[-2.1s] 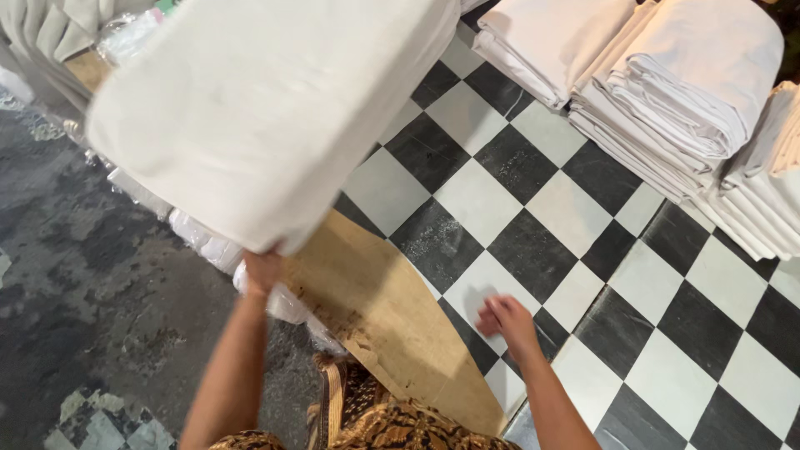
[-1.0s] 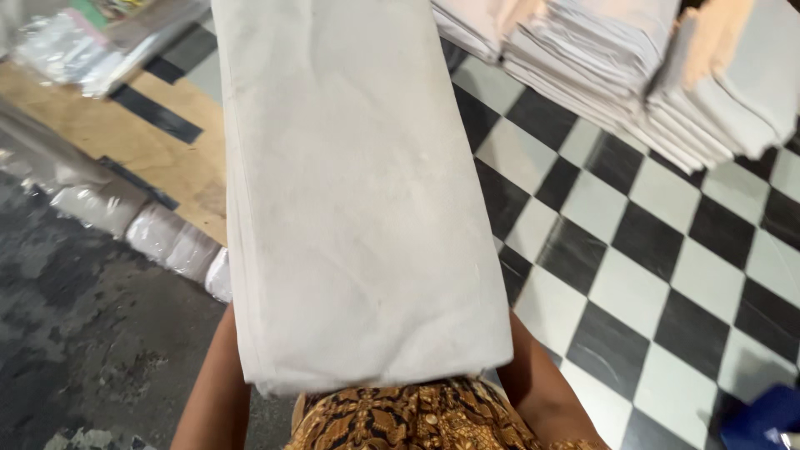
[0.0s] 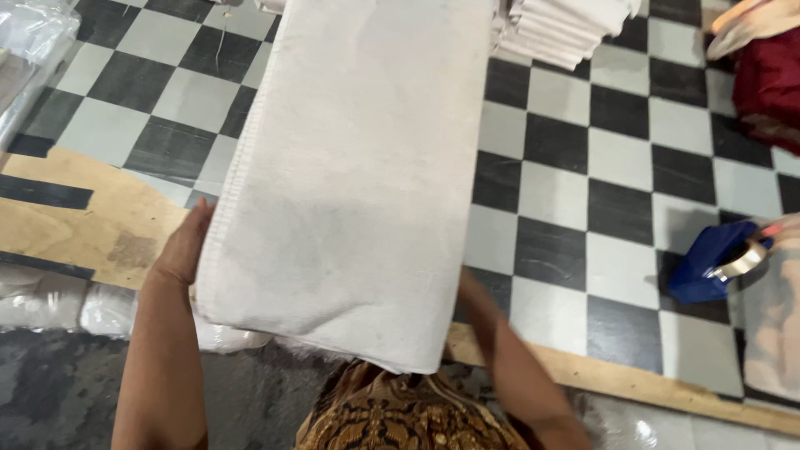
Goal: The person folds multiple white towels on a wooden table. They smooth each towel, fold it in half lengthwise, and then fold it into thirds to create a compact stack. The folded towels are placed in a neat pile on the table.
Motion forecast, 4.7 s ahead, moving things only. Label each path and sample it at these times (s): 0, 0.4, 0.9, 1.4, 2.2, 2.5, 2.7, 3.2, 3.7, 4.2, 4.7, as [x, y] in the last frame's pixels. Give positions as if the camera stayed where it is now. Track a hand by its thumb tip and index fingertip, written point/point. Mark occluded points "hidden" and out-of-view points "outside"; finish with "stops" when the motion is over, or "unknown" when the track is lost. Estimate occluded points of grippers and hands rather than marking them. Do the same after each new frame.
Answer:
stack of white towels: [356, 162] [422, 158] stops
white towel: hidden [397, 142] [397, 142] [397, 142] [416, 132] [427, 136] [428, 139] [424, 130] [430, 145] [430, 145] [414, 176]
left hand: [213, 193]/[232, 190] [356, 194]/[354, 146] [351, 202]/[350, 153] [369, 140]/[364, 98] [346, 5]/outside outside outside outside [406, 22]/outside [385, 226]/[401, 177] [283, 249]/[264, 230]
right hand: [480, 258]/[472, 261] [390, 218]/[389, 176] [408, 322]/[378, 285] [426, 223]/[410, 188] [460, 71]/[481, 43] [471, 57]/[490, 32] [498, 36]/[510, 18] [504, 1]/outside [438, 13]/outside [419, 237]/[415, 187] [474, 327]/[473, 287]

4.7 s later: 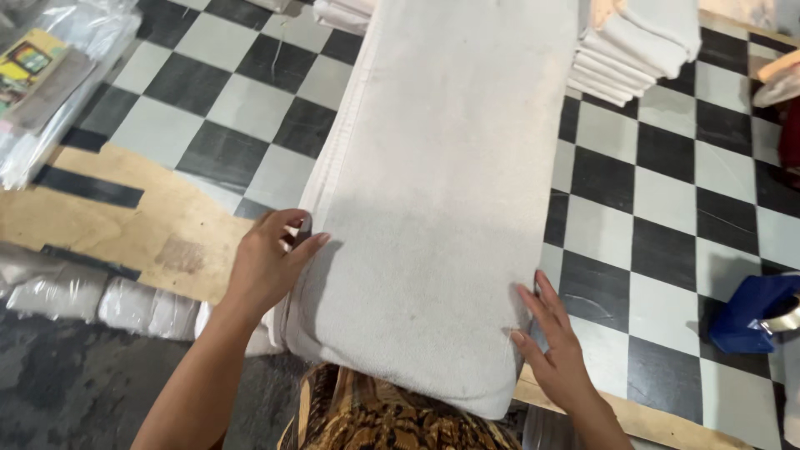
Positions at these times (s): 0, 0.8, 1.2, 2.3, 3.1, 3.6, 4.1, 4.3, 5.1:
white towel: [444, 175] [458, 167] [454, 185] [455, 105] [451, 93] [450, 115] [471, 213] [478, 74] [456, 76]
left hand: [329, 236]/[309, 216] [331, 249]/[303, 217] [328, 208]/[336, 192] [355, 101]/[361, 104] [363, 141]/[348, 88] [335, 174]/[356, 143] [337, 162]/[355, 140] [354, 118]/[348, 106] [349, 86]/[327, 86]
right hand: [510, 329]/[511, 290] [536, 342]/[541, 319] [514, 373]/[523, 353] [549, 120]/[568, 119] [469, 190]/[486, 142] [537, 223]/[541, 191] [614, 199]/[626, 178] [617, 51]/[630, 46] [542, 58]/[562, 65]

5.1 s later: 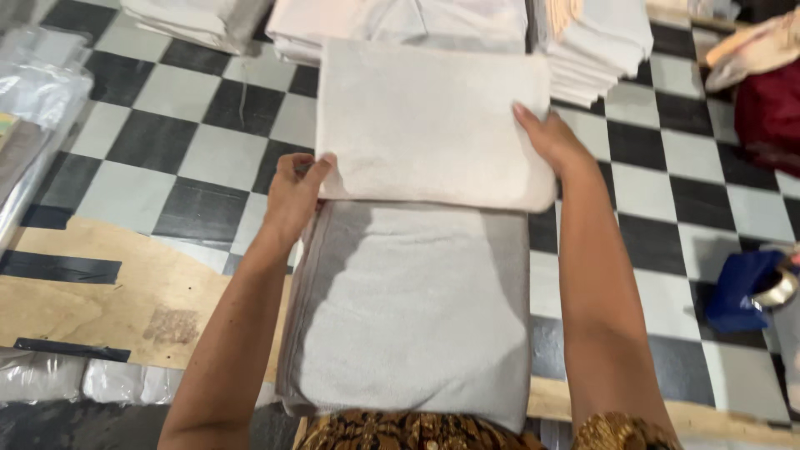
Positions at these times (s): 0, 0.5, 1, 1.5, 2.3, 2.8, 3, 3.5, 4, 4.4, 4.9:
white towel: [434, 125] [435, 201] [433, 202] [441, 205] [581, 311] [587, 319] stops
white towel with faint stain: [415, 294] [415, 294] [415, 294] [415, 294] [415, 294] [436, 205] [436, 188] [426, 164] [434, 169] [431, 171] [424, 177]
left hand: [331, 157]/[307, 155] [322, 230]/[283, 180] [373, 204]/[362, 157] [323, 235]/[307, 237] [461, 227]/[467, 188] [386, 59]/[372, 51] [357, 27]/[347, 33] [352, 2]/outside [374, 0]/[365, 0] [372, 3]/[361, 22] [343, 90]/[326, 88]
right hand: [517, 106]/[536, 107] [527, 223]/[561, 198] [495, 186]/[515, 148] [544, 194]/[561, 181] [608, 383]/[620, 407] [484, 283]/[493, 244] [458, 253]/[467, 212] [507, 72]/[513, 60] [520, 66]/[521, 52] [446, 77]/[456, 43] [408, 169]/[415, 123]

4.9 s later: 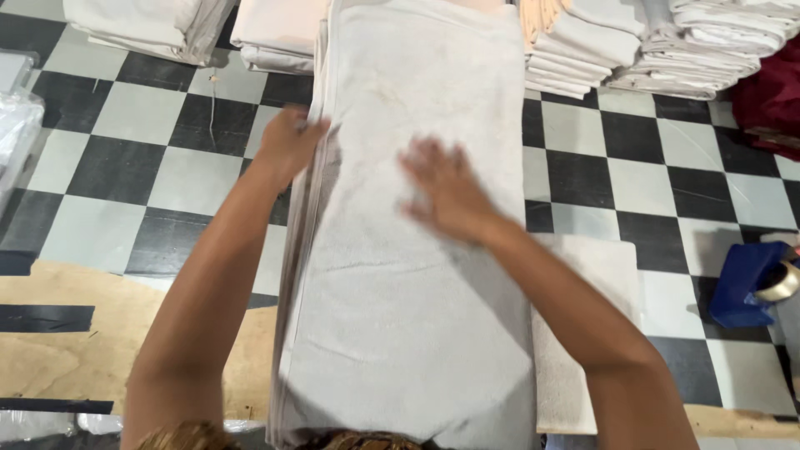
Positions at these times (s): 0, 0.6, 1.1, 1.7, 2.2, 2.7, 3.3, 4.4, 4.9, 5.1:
white towel with faint stain: [419, 206] [420, 264] [414, 279] [414, 276] [412, 305] [426, 250] [436, 224] [426, 210] [425, 281] [428, 287]
left hand: [324, 124]/[306, 121] [291, 436]/[273, 409] [276, 368]/[274, 347] [280, 351]/[268, 355] [294, 343]/[325, 343] [275, 274]/[337, 274] [317, 248]/[318, 244] [307, 233]/[307, 263] [299, 325]/[294, 319] [281, 267]/[291, 276]
right hand: [401, 207]/[404, 155] [514, 412]/[537, 353] [553, 442]/[554, 398] outside/[537, 421] [511, 437]/[496, 434] [523, 229]/[523, 229] [543, 213]/[542, 215] [480, 307]/[477, 261] [526, 418]/[506, 382] [525, 414]/[522, 360]

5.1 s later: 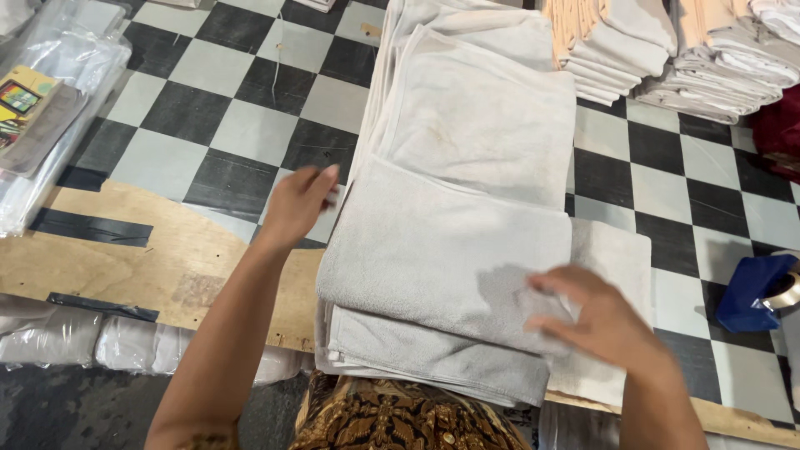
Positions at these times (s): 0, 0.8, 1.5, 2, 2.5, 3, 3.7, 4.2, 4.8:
white towel with faint stain: [456, 206] [458, 201] [448, 205] [450, 208] [462, 210] [462, 208] [464, 214] [474, 215] [461, 225]
left hand: [335, 174]/[338, 191] [398, 87]/[388, 89] [424, 58]/[401, 68] [413, 62]/[396, 72] [332, 192]/[339, 222] [342, 268]/[337, 254] [369, 213]/[352, 211] [399, 181]/[385, 179] [409, 85]/[402, 85]
right hand: [527, 317]/[530, 276] [556, 144]/[575, 133] [533, 93]/[547, 74] [544, 92]/[574, 95] [560, 182]/[579, 173] [566, 205]/[561, 198] [555, 270]/[578, 250] [571, 276]/[572, 271] [548, 143]/[554, 150]

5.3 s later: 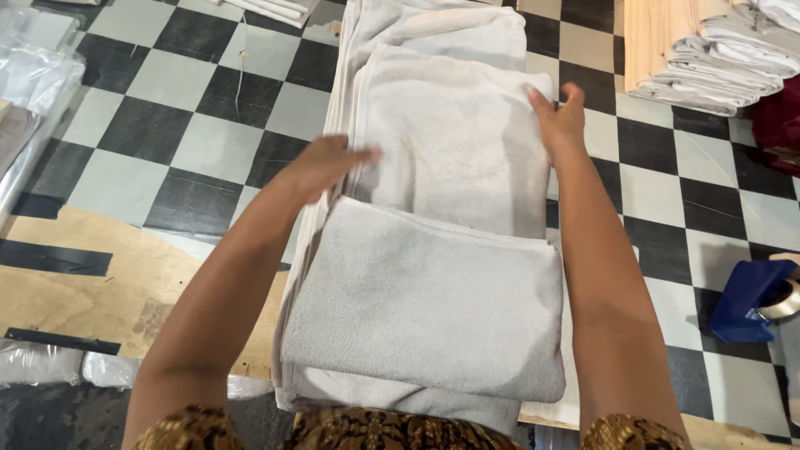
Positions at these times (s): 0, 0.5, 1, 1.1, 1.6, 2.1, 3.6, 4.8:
white towel with faint stain: [440, 225] [438, 234] [440, 231] [441, 237] [438, 221] [445, 236] [429, 236] [407, 228]
left hand: [372, 152]/[352, 152] [346, 244]/[315, 194] [322, 303]/[297, 269] [319, 300]/[297, 271] [326, 305]/[299, 270] [343, 376]/[348, 320] [359, 120]/[372, 106] [343, 162]/[334, 159]
right hand: [533, 98]/[563, 89] [497, 174]/[502, 137] [532, 268]/[560, 236] [531, 276]/[562, 239] [500, 282]/[530, 234] [506, 389]/[520, 326] [411, 63]/[397, 30] [392, 23]/[396, 10]

